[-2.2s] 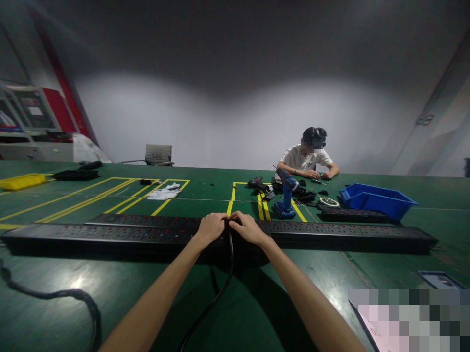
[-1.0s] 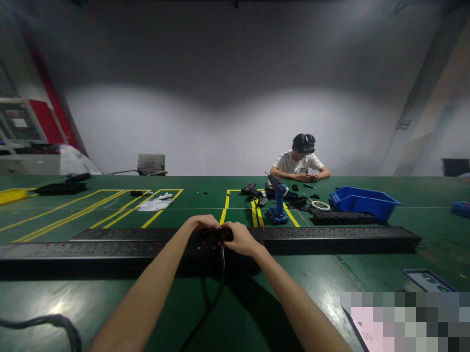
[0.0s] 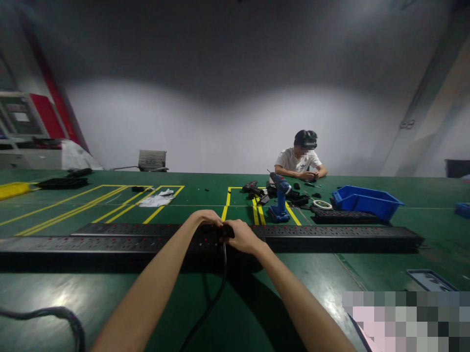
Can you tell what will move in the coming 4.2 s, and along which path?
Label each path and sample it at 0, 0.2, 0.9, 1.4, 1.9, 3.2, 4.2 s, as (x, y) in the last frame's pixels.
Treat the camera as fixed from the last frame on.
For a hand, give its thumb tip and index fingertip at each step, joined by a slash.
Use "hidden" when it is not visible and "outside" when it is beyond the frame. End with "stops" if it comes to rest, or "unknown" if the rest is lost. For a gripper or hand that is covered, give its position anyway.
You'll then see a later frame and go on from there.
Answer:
right hand: (225, 239)/(223, 225) (225, 237)/(223, 227) (228, 233)/(223, 226) (226, 233)/(223, 225) (227, 233)/(223, 222) (227, 233)/(223, 226) (226, 229)/(221, 224)

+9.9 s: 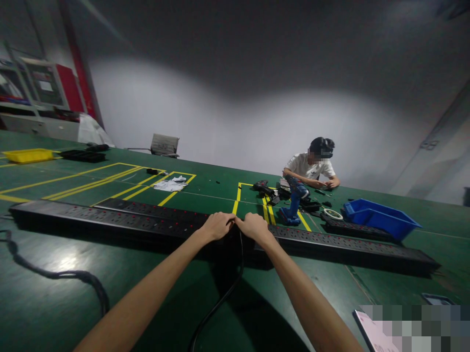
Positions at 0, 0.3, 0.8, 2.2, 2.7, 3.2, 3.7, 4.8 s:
black power plug with cord: (236, 225) (237, 225) (237, 226) (239, 225) (240, 223) (243, 224) (242, 223) (263, 212)
right hand: (236, 218)/(245, 221) (237, 219)/(244, 221) (236, 219)/(244, 221) (242, 230)/(236, 221) (240, 224)/(237, 220) (244, 227)/(237, 218) (240, 226)/(238, 218) (264, 221)/(257, 208)

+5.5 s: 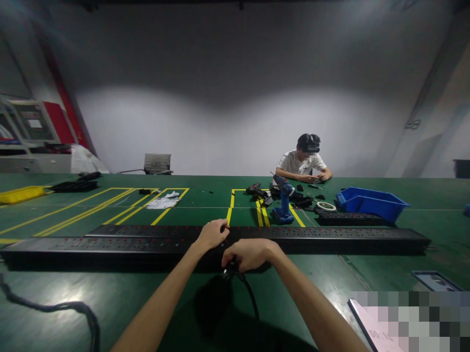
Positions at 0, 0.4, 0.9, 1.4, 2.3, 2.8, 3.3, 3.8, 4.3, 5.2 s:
black power plug with cord: (232, 268) (238, 274) (238, 274) (238, 274) (238, 274) (238, 274) (233, 248) (228, 224) (226, 226) (226, 228)
left hand: (227, 228)/(228, 229) (228, 226)/(229, 227) (230, 225)/(229, 227) (225, 224)/(224, 227) (219, 224)/(221, 227) (234, 234)/(241, 231) (250, 272)/(249, 274) (234, 228)/(239, 220) (229, 227)/(234, 217) (230, 229)/(234, 221)
right hand: (244, 267)/(224, 267) (272, 220)/(266, 218) (282, 219)/(287, 225) (278, 218)/(282, 225) (273, 221)/(277, 226) stops

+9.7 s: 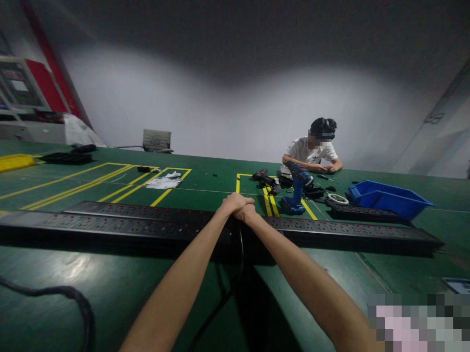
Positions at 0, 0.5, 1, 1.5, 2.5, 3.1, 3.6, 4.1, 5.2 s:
left hand: (254, 201)/(245, 203) (248, 199)/(246, 204) (247, 199)/(249, 200) (246, 207)/(246, 205) (236, 215)/(240, 215) stops

